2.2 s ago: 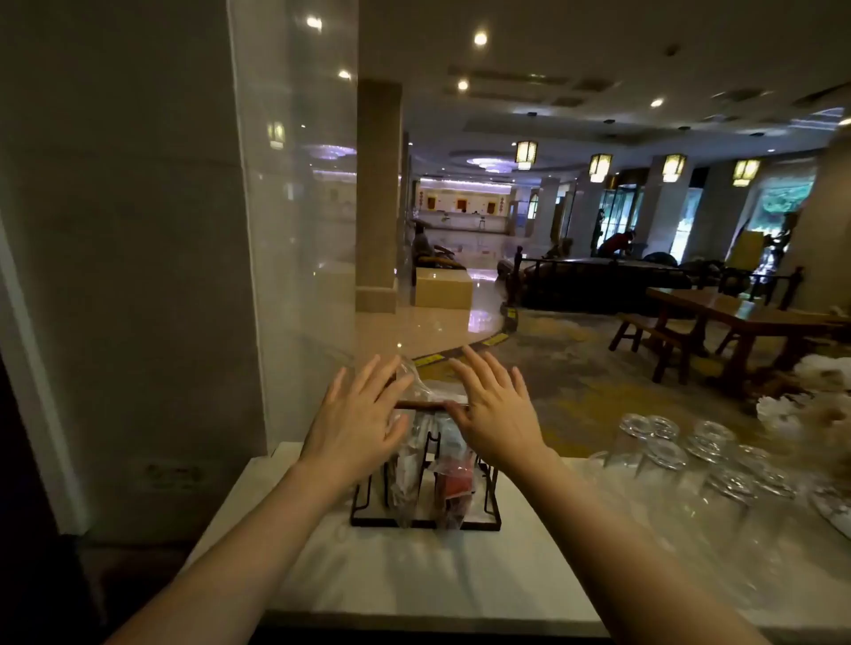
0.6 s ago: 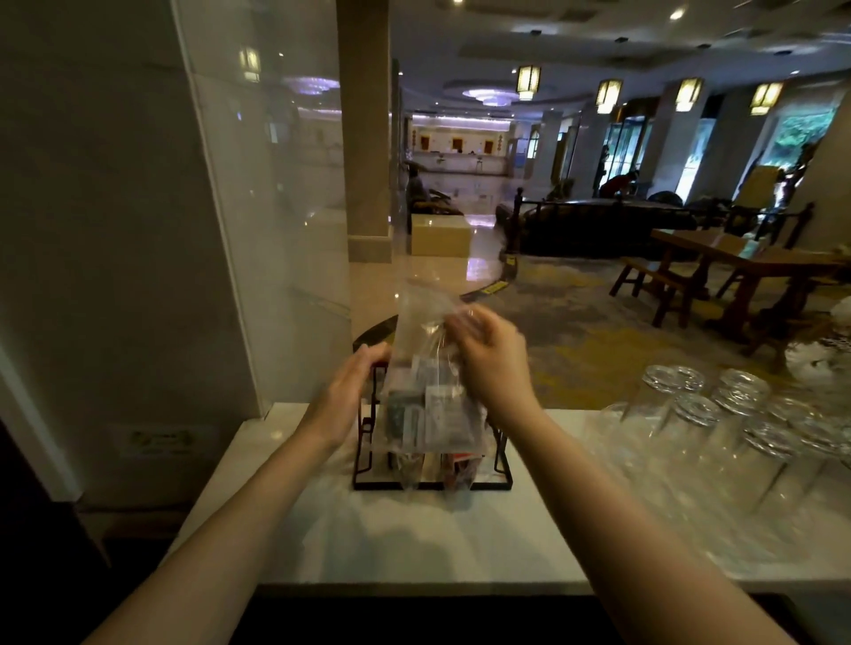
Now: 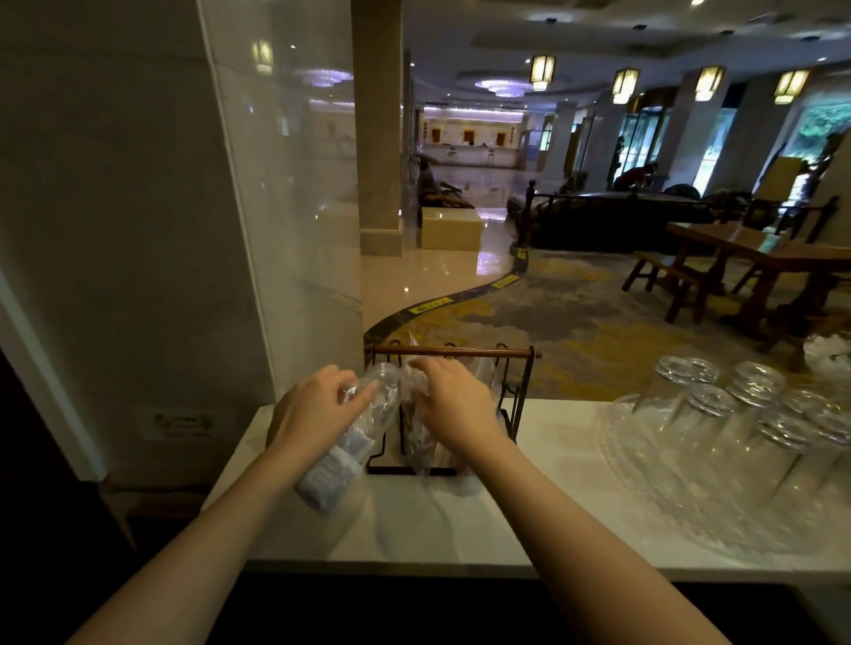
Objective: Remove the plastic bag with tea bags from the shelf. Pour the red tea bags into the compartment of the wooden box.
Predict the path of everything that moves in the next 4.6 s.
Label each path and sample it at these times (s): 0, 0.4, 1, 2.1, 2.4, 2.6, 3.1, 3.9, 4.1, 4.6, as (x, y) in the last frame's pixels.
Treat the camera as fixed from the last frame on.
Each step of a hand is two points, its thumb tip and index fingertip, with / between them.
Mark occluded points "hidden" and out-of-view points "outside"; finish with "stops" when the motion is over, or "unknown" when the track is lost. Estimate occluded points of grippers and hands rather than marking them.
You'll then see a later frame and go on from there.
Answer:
clear plastic bag for green tea bags: (348, 446) (358, 459) (362, 465) (308, 445) (345, 424) (351, 430) (342, 439) outside outside outside
clear plastic bag for brown tea bags: (420, 428) (417, 428) (443, 388) (417, 520) (421, 514) (430, 508) (428, 505) outside outside outside
clear plastic bag for red tea bags: (487, 392) (487, 392) (487, 392) (483, 424) (486, 399) (483, 415) (495, 471) outside outside outside
left hand: (378, 380)/(357, 400) (395, 386)/(402, 331) (398, 392)/(398, 333) (439, 430)/(428, 412) (455, 425)/(475, 365) (456, 423)/(465, 359) (426, 411)/(455, 359) outside outside outside
right hand: (413, 384)/(410, 359) (420, 387)/(416, 389) (475, 354)/(475, 356) (501, 390)/(489, 390) (465, 436)/(465, 392) (484, 419)/(474, 412) (498, 419)/(483, 432) outside outside outside

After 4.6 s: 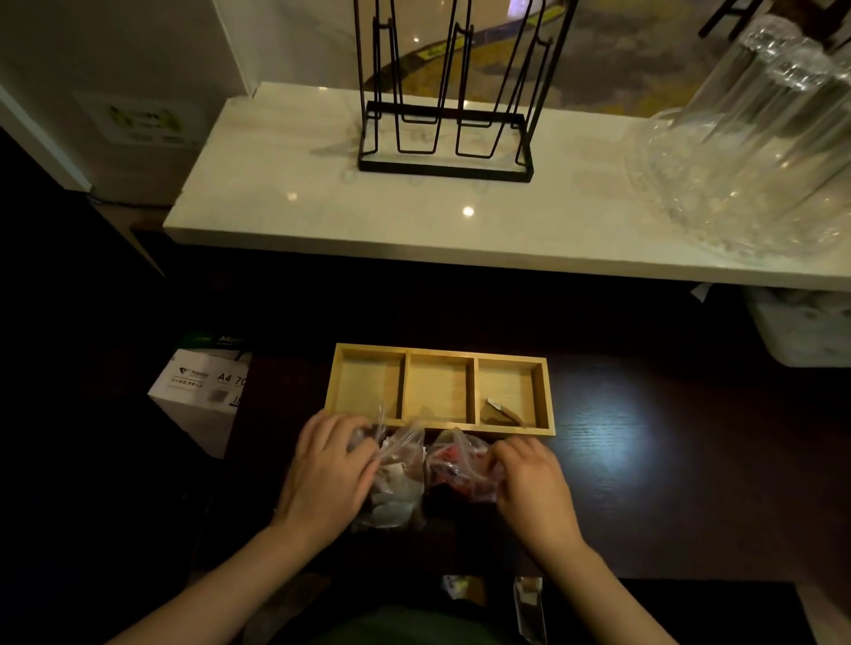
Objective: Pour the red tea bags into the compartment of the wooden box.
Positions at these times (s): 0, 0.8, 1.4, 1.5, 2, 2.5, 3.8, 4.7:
clear plastic bag for green tea bags: (362, 436) (332, 506) stops
clear plastic bag for brown tea bags: (394, 481) (408, 513) (407, 557) stops
clear plastic bag for red tea bags: (460, 468) (477, 490) (514, 467) (495, 472) (457, 483) (429, 437) (363, 348) (416, 349)
bunch of red tea bags: hidden hidden hidden hidden hidden (416, 458) (337, 350) (448, 399)
left hand: (375, 464)/(373, 459) (388, 542)/(423, 491) (489, 430)/(482, 439) (520, 445)/(489, 456) (447, 433)/(452, 459) (395, 392)/(390, 423) (293, 315)/(298, 345) (390, 305)/(371, 323)
right hand: (495, 485)/(483, 467) (501, 471)/(485, 484) (508, 454)/(508, 448) (480, 451)/(482, 452) (446, 460)/(451, 461) (505, 386)/(521, 400) (447, 319)/(445, 316) (473, 355)/(468, 353)

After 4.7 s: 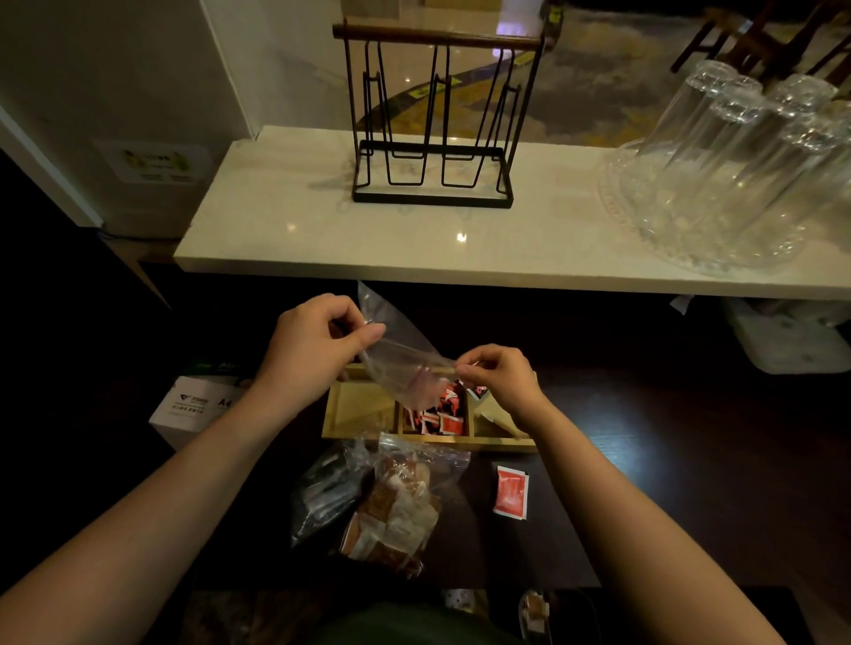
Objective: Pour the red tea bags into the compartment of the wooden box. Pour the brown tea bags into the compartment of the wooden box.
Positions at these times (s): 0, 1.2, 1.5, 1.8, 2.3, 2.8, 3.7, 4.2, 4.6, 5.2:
clear plastic bag for brown tea bags: (399, 505) (399, 505) (399, 505) (403, 506) (407, 510) (396, 507) (417, 494) (427, 484) (431, 473) (426, 479)
clear plastic bag for red tea bags: (406, 362) (467, 336) (557, 341) (595, 386) (592, 400) stops
red tea bag: (476, 390) (476, 390) (476, 390) (476, 390) (481, 378) (421, 391) hidden hidden hidden hidden
left hand: (380, 322)/(362, 338) (385, 308)/(366, 323) (409, 399)/(411, 388) (415, 445)/(421, 430) (416, 451)/(414, 446) (393, 462)/(398, 465) (429, 463)/(426, 472) (425, 448)/(416, 468) (388, 447)/(385, 465) (400, 418)/(404, 443)
right hand: (461, 369)/(457, 367) (487, 371)/(486, 371) (602, 367)/(601, 363) (622, 404)/(623, 398) (488, 403)/(478, 359) (432, 424)/(421, 376) (411, 471)/(409, 430) (423, 452)/(419, 445) (486, 425)/(484, 431) (420, 439)/(427, 434)

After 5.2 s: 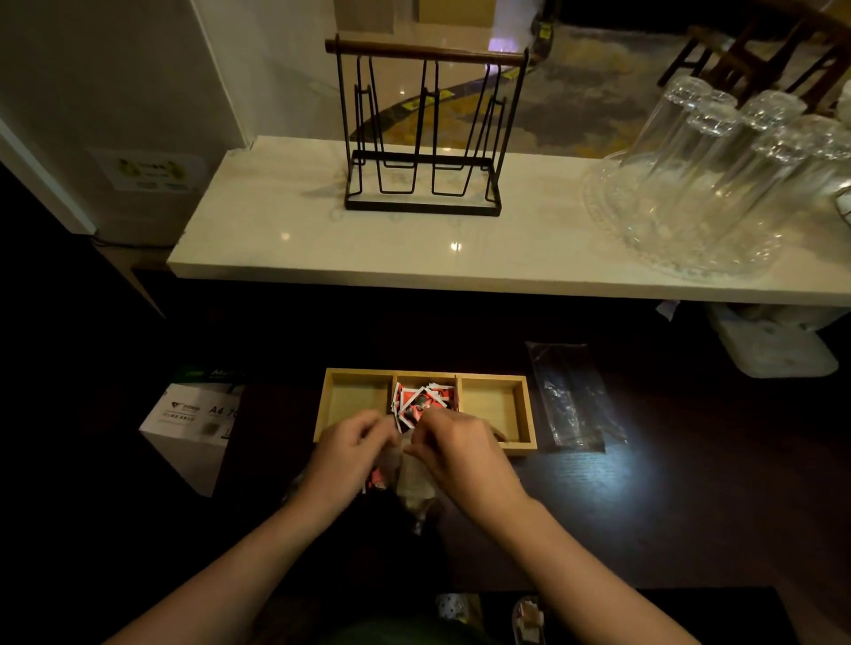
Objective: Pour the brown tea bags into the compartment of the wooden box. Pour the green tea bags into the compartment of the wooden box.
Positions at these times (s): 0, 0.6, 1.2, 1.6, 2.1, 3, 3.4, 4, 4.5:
clear plastic bag for green tea bags: (333, 486) (333, 486) (333, 486) (333, 486) (333, 486) (333, 486) (335, 496) (336, 468) (360, 465)
clear plastic bag for brown tea bags: (414, 479) (418, 391) (443, 377) (465, 364) (495, 362) (512, 357) (578, 378) (579, 394) (579, 394)
bunch of brown and white tea bags: (414, 484) (405, 390) (441, 382) (474, 379) (501, 393) (505, 402) stops
left hand: (390, 420)/(394, 445) (352, 369)/(369, 394) (413, 338)/(387, 375) (453, 317)/(425, 348) (491, 296)/(462, 331) (442, 301)/(436, 321) (369, 441)/(347, 435) (340, 473)/(333, 472) (368, 497)/(354, 497)
right hand: (410, 441)/(416, 436) (478, 357)/(485, 352) (502, 378)/(501, 374) (512, 376)/(512, 373) (523, 373)/(523, 370) (562, 360)/(563, 360) (608, 404)/(609, 401) (465, 422)/(462, 421) (382, 440)/(372, 449)

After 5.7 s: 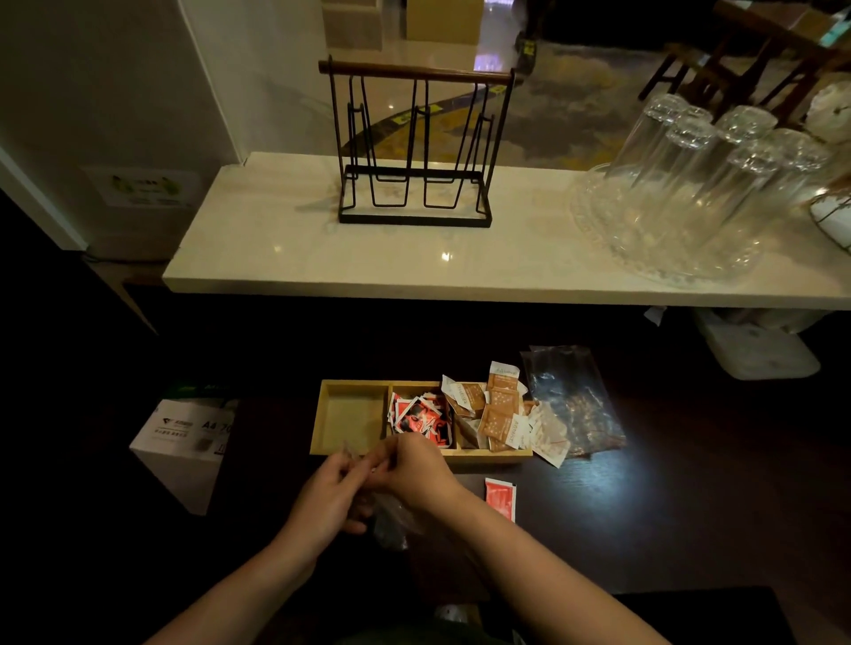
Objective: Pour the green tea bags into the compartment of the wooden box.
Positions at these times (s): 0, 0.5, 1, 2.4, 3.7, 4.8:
clear plastic bag for green tea bags: (383, 512) (379, 504) (379, 487) (289, 395) (325, 379) (370, 358)
bunch of green tea bags: hidden hidden (378, 500) (269, 400) (347, 410) (352, 414)
left hand: (370, 459)/(372, 471) (350, 456)/(365, 479) (355, 455)/(349, 477) (221, 373)/(223, 404) (304, 323)/(280, 346) (304, 328)/(311, 337)
right hand: (360, 473)/(362, 467) (360, 468)/(357, 466) (408, 430)/(406, 418) (366, 354)/(369, 351) (376, 386)/(373, 381) (437, 375)/(441, 376)

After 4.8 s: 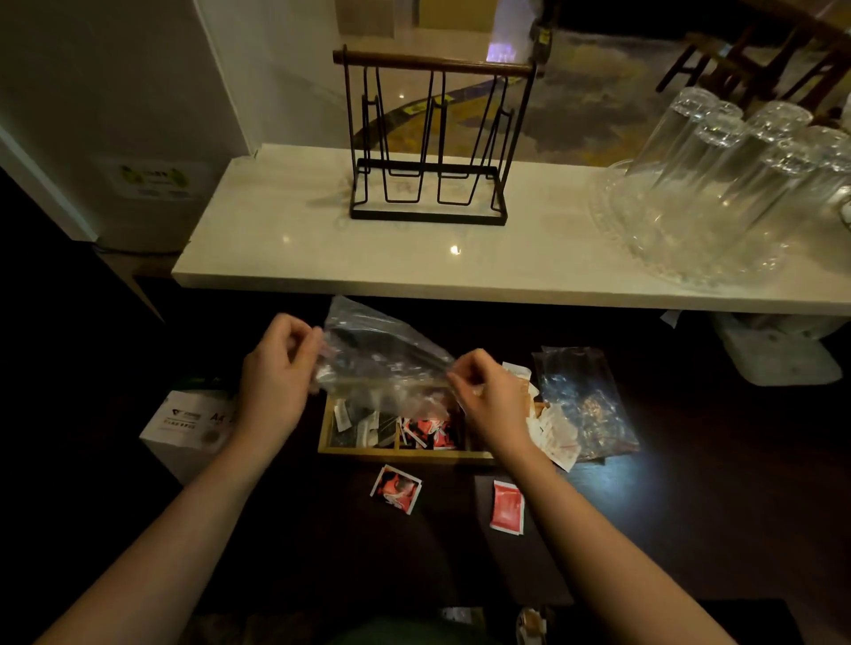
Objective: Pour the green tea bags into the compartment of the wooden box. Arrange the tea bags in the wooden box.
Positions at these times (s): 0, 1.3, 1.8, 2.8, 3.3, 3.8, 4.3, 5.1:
clear plastic bag for green tea bags: (380, 359) (587, 411) stops
bunch of red tea bags: (429, 430) (429, 430) (429, 430) (415, 414) (447, 411) (457, 422) (420, 398) (420, 398)
bunch of brown and white tea bags: (543, 419) (543, 419) (543, 419) (543, 419) (503, 385) (525, 386) (526, 383) (515, 401)
red tea bag: (507, 508) (503, 503) (450, 426) (413, 422) hidden hidden hidden hidden
red tea bag: (396, 488) (418, 472) (415, 420) hidden hidden hidden hidden hidden
left hand: (315, 329)/(322, 338) (413, 469)/(415, 457) (406, 418)/(414, 409) (413, 436)/(410, 400) (440, 441)/(443, 395) (447, 437)/(454, 411) (475, 418)/(465, 386) (492, 428)/(476, 386)
right hand: (449, 378)/(453, 378) (500, 518)/(510, 483) (441, 423)/(444, 395) (413, 434)/(419, 381) (473, 418)/(485, 366) (483, 395)/(476, 389) (484, 419)/(479, 402) (506, 390)/(503, 374)

